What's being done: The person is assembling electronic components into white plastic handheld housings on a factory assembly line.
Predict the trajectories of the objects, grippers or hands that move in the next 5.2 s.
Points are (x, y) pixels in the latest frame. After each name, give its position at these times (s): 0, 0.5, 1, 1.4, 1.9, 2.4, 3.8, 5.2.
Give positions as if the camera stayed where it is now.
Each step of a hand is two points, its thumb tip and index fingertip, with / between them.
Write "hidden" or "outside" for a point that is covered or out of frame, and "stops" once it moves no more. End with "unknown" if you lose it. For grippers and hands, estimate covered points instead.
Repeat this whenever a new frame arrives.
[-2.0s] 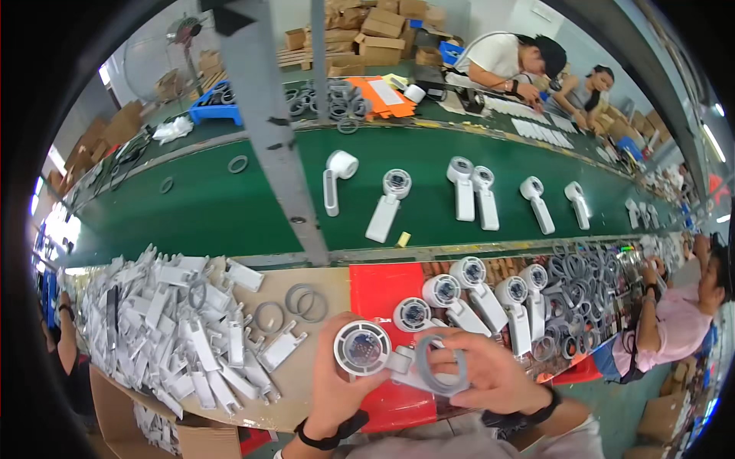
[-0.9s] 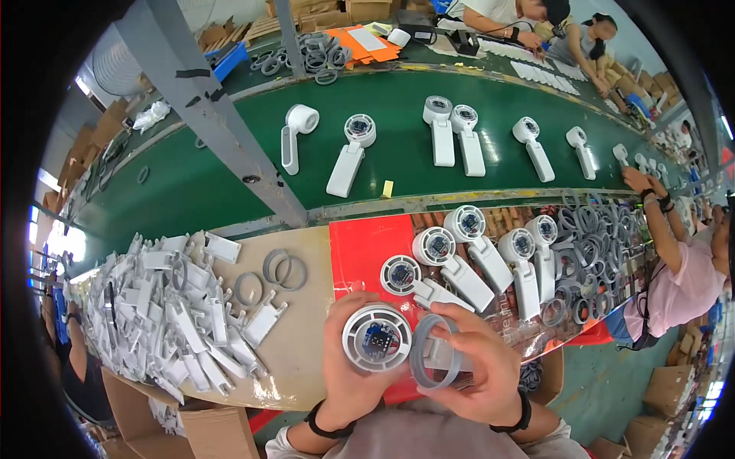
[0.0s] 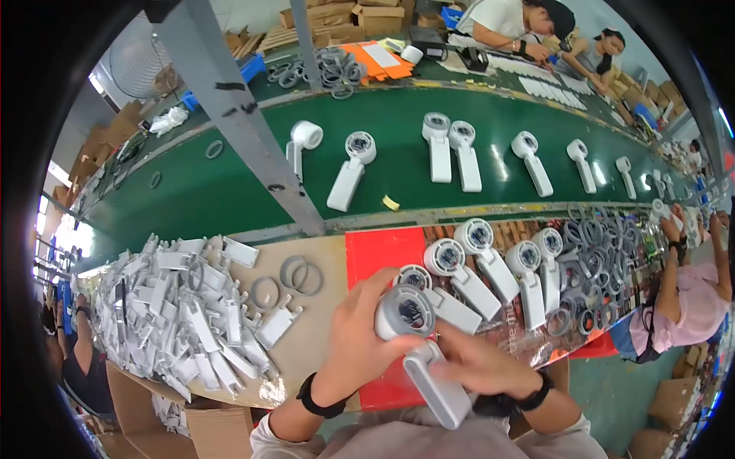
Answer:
white handheld fan: (423, 353) (393, 168) (365, 162) (358, 138) stops
white handheld fan: (351, 169) (351, 169) (351, 169) (404, 209) (376, 279) (342, 363) (415, 373) (400, 359)
gray plastic ring: (409, 311) (382, 140) (369, 126) (356, 114) stops
gray plastic ring: (342, 92) (342, 92) (342, 92) (342, 92) (345, 96) (383, 259) (467, 369) (418, 359)
left hand: (427, 332)/(398, 279) (392, 243)/(349, 186) (375, 210)/(380, 202) (305, 361)/(265, 265) (303, 370)/(285, 313) (383, 385)/(366, 323) (418, 383)/(382, 314) (415, 366)/(399, 328)
right hand: (429, 362)/(412, 325) (396, 183)/(400, 183) (350, 153)/(328, 141) (404, 197)/(357, 204) (350, 101)/(349, 98) (404, 243)/(380, 242) (448, 413)/(473, 327) (436, 383)/(417, 349)

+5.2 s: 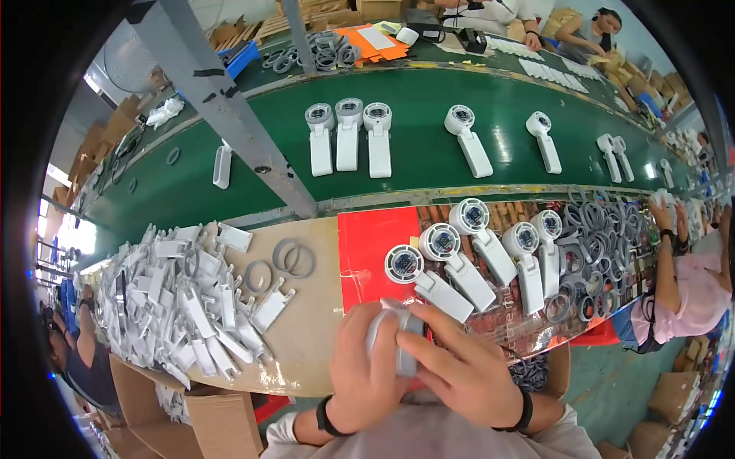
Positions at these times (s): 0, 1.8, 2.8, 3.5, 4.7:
white handheld fan: (388, 341) (362, 122) stops
white handheld fan: (378, 138) (362, 241) (443, 340) (532, 333) (343, 426)
gray plastic ring: (410, 342) (367, 106) stops
gray plastic ring: hidden hidden hidden (574, 238) (436, 347)
left hand: (407, 349)/(388, 309) (349, 305)/(316, 260) (426, 398)/(423, 334) (508, 353)/(500, 301) (351, 411)/(393, 343)
right hand: (426, 368)/(405, 331) (376, 256)/(378, 240) (593, 256)/(595, 234) (578, 241)/(578, 235) (423, 384)/(445, 334)

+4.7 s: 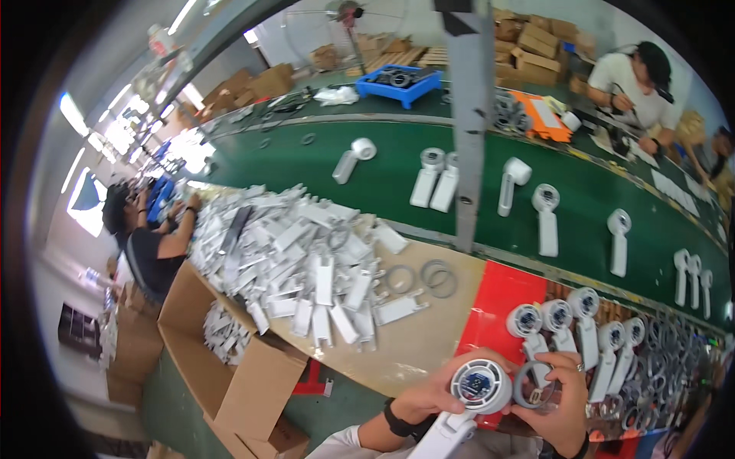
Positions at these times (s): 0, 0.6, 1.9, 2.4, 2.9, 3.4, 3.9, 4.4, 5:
white handheld fan: (462, 413) (481, 376) (493, 380) (494, 378) (487, 374) (510, 382) (520, 371) (525, 380) (527, 383)
gray plastic ring: (534, 386) (532, 377) (536, 392) (528, 393) (506, 378) (524, 396) (530, 375) (564, 396) (561, 400)
left hand: (463, 407)/(507, 371) (485, 382)/(459, 325) (498, 394)/(484, 336) (504, 397)/(484, 341) (504, 379)/(493, 349) (511, 403)/(529, 366) (523, 394)/(531, 345) (529, 408)/(511, 339) (530, 415)/(522, 341)
right hand: (506, 414)/(547, 376) (531, 406)/(552, 347) (503, 424)/(546, 363) (496, 421)/(541, 369) (493, 408)/(515, 360) (516, 372)/(508, 357) (516, 389)/(537, 344) (532, 434)/(580, 373) (524, 431)/(568, 391)

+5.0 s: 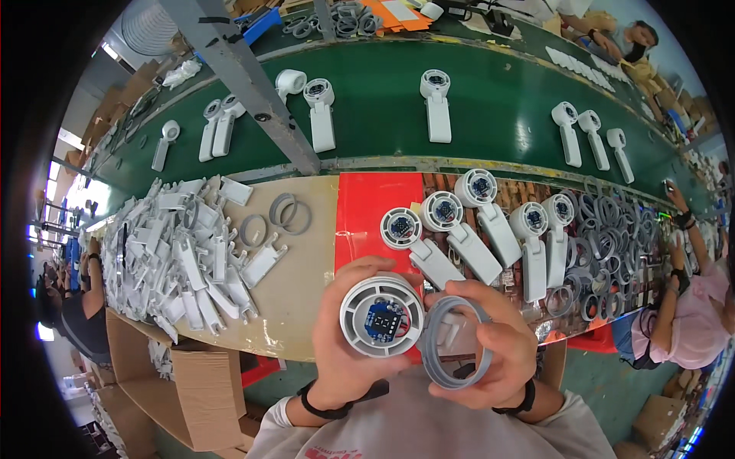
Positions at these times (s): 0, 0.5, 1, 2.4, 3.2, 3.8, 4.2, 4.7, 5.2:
white handheld fan: (396, 324) (402, 328) (407, 326) (408, 116) (413, 66) stops
white handheld fan: (320, 114) (320, 114) (320, 114) (320, 114) (330, 52) (483, 343) (503, 347) (437, 435) (361, 337)
gray plastic ring: (456, 342) (412, 332) (388, 281) (393, 90) (409, 48) stops
gray plastic ring: hidden hidden hidden hidden hidden hidden (590, 237) (452, 286) (432, 316)
left hand: (421, 366)/(375, 264) (418, 332)/(407, 283) (397, 300)/(380, 254) (325, 263)/(286, 208) (307, 315)/(300, 285) (465, 343)/(450, 275) (486, 350)/(477, 284) (452, 395)/(444, 346) (386, 341)/(321, 275)
right hand: (421, 388)/(459, 330) (410, 360)/(406, 287) (415, 346)/(390, 338) (407, 137)/(429, 120) (387, 76)/(381, 64) (546, 307)/(533, 295) (596, 258)/(601, 254) (470, 313)/(452, 271) (422, 370)/(443, 276)

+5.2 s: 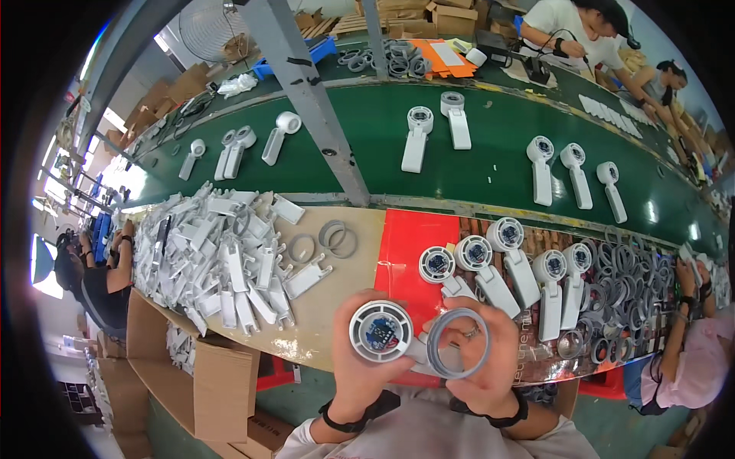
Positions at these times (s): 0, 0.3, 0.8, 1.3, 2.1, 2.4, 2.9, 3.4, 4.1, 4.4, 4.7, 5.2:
white handheld fan: (404, 347) (408, 349) (409, 348) (433, 360) (485, 163) (455, 133) stops
white handheld fan: (416, 138) (416, 138) (416, 138) (416, 138) (416, 138) (416, 138) (437, 270) (511, 374) (488, 365) (433, 354) (415, 350) (413, 346)
gray plastic ring: (458, 343) (453, 362) (448, 364) (437, 366) (474, 144) (461, 117) stops
gray plastic ring: hidden hidden hidden hidden hidden hidden hidden hidden (550, 363) (484, 358) (454, 356) (448, 349)
left hand: (419, 357)/(372, 296) (430, 369)/(386, 304) (432, 361)/(380, 308) (445, 363)/(436, 321) (370, 298)/(340, 246) (364, 324)/(353, 293) (414, 336)/(367, 249) (501, 380)/(494, 319) (488, 368)/(452, 300) (440, 362)/(405, 298) (433, 369)/(397, 307) (431, 370)/(394, 304)
right hand: (446, 383)/(475, 307) (432, 400)/(461, 347) (425, 397)/(451, 347) (423, 346)/(408, 294) (487, 164)/(490, 169) (388, 155)/(408, 158) (448, 317)/(460, 297) (612, 243)/(616, 229) (532, 412)/(545, 319) (461, 398)/(500, 331) (444, 394)/(471, 347) (432, 389)/(457, 355)

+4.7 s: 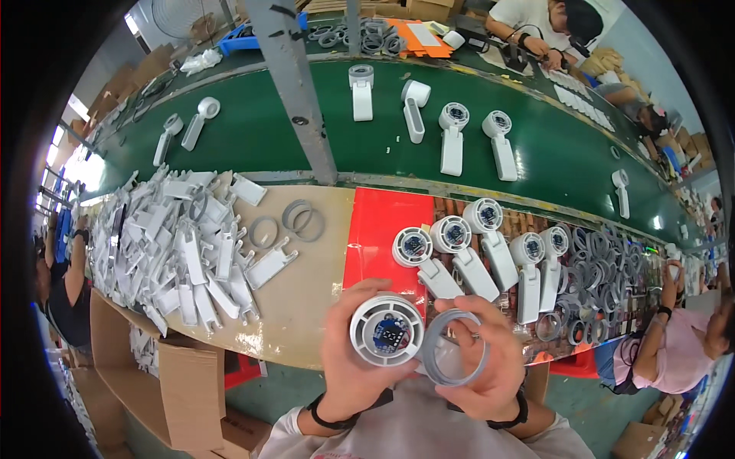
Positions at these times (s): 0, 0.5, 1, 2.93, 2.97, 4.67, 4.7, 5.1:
white handheld fan: (402, 342) (399, 339) (398, 338) (493, 128) stops
white handheld fan: (452, 138) (452, 138) (452, 138) (452, 138) (382, 136) (438, 348) stops
gray plastic ring: (455, 347) (437, 333) (433, 332) (500, 114) stops
left hand: (419, 360)/(374, 294) (418, 361)/(370, 290) (423, 363)/(377, 285) (388, 123)/(393, 98) (387, 125)/(391, 98) (468, 356)/(442, 290) (467, 355)/(442, 291) (465, 356)/(432, 292)
right hand: (437, 387)/(467, 335) (422, 383)/(451, 345) (417, 380)/(448, 334) (606, 190)/(600, 166) (616, 209)/(610, 184) (490, 388)/(523, 322) (489, 387)/(527, 324) (472, 378)/(520, 321)

